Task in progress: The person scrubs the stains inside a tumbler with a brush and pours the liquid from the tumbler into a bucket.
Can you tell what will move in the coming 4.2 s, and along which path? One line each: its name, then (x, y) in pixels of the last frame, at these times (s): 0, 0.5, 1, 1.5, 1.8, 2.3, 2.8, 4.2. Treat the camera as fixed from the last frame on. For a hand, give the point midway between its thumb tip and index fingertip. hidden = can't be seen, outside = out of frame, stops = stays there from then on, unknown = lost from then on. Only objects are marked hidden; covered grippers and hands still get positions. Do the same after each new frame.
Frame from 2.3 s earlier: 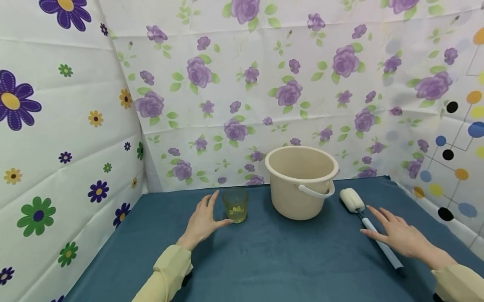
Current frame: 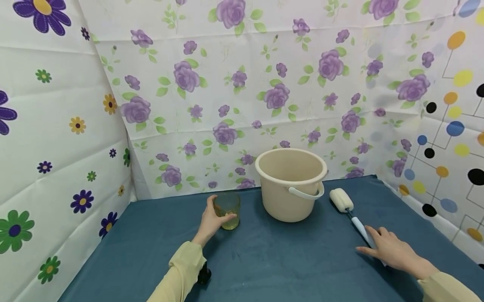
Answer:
translucent green tumbler: (228, 211) (231, 216) (231, 217) (232, 220) (231, 223) (232, 229) (233, 232) (244, 242)
sponge brush with light blue handle: (359, 226) (359, 226) (361, 226) (361, 223) (363, 216) (366, 211) (374, 211) (332, 216)
left hand: (224, 202) (227, 207) (227, 208) (228, 211) (227, 215) (229, 221) (229, 223) (244, 231)
right hand: (355, 236) (358, 238) (362, 238) (363, 232) (368, 224) (376, 217) (389, 212) (357, 209)

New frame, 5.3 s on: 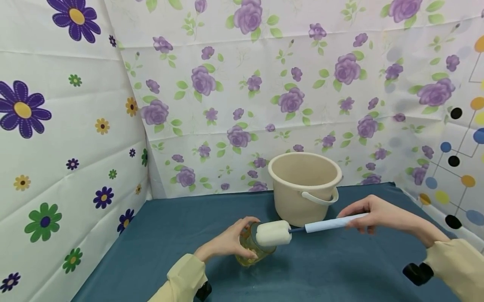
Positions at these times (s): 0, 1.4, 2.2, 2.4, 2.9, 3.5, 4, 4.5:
sponge brush with light blue handle: (314, 226) (295, 234) (292, 238) (292, 236) (292, 237) (292, 234) (291, 237) (292, 232)
right hand: (339, 218) (318, 224) (313, 227) (312, 226) (313, 227) (312, 223) (312, 225) (314, 220)

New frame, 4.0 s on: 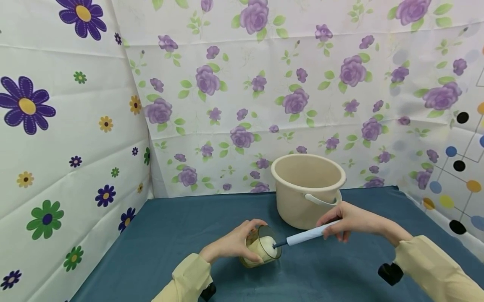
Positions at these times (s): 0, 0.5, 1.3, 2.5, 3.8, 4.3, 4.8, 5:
sponge brush with light blue handle: (295, 239) (296, 234) (303, 236) (311, 233) (313, 224) (317, 230) (312, 234) (310, 234)
right hand: (316, 227) (318, 222) (325, 222) (335, 219) (337, 212) (341, 216) (336, 220) (335, 219)

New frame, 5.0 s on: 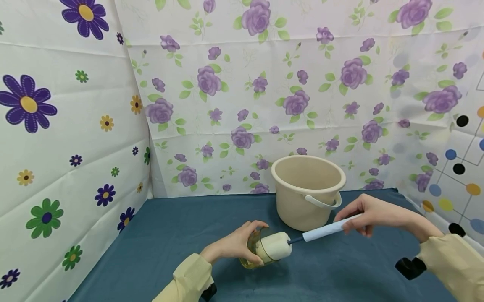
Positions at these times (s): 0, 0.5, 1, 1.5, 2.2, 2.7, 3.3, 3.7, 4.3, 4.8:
sponge brush with light blue handle: (310, 235) (305, 229) (307, 232) (306, 237) (297, 234) (295, 240) (292, 237) (293, 237) (295, 241) (296, 235)
right hand: (335, 221) (330, 217) (330, 219) (330, 224) (320, 222) (316, 227) (314, 227) (314, 226) (316, 229) (318, 223)

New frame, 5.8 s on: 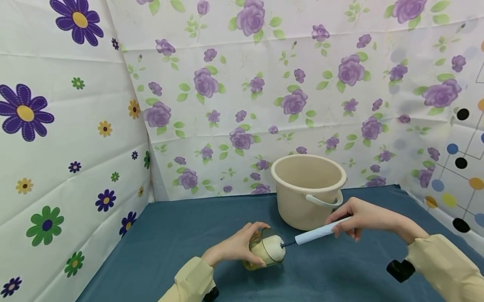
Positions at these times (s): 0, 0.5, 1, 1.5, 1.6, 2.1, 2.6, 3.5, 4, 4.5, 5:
sponge brush with light blue handle: (302, 238) (302, 233) (307, 237) (306, 234) (306, 232) (309, 229) (316, 231) (313, 229) (315, 228) (319, 233) (316, 237)
right hand: (326, 225) (325, 221) (330, 223) (330, 220) (330, 219) (332, 216) (340, 217) (338, 216) (341, 215) (344, 220) (341, 224)

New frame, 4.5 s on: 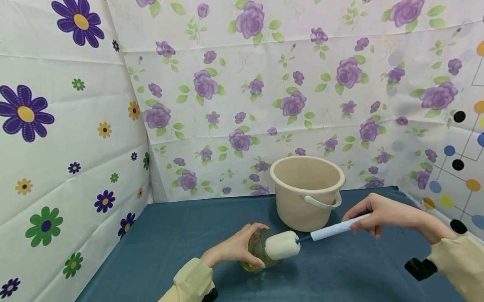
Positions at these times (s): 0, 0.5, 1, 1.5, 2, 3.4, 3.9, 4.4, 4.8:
sponge brush with light blue handle: (318, 234) (315, 238) (310, 239) (307, 234) (305, 231) (309, 238) (309, 231) (314, 233) (314, 238)
right hand: (342, 220) (340, 224) (335, 224) (330, 221) (328, 218) (333, 222) (333, 218) (337, 220) (338, 224)

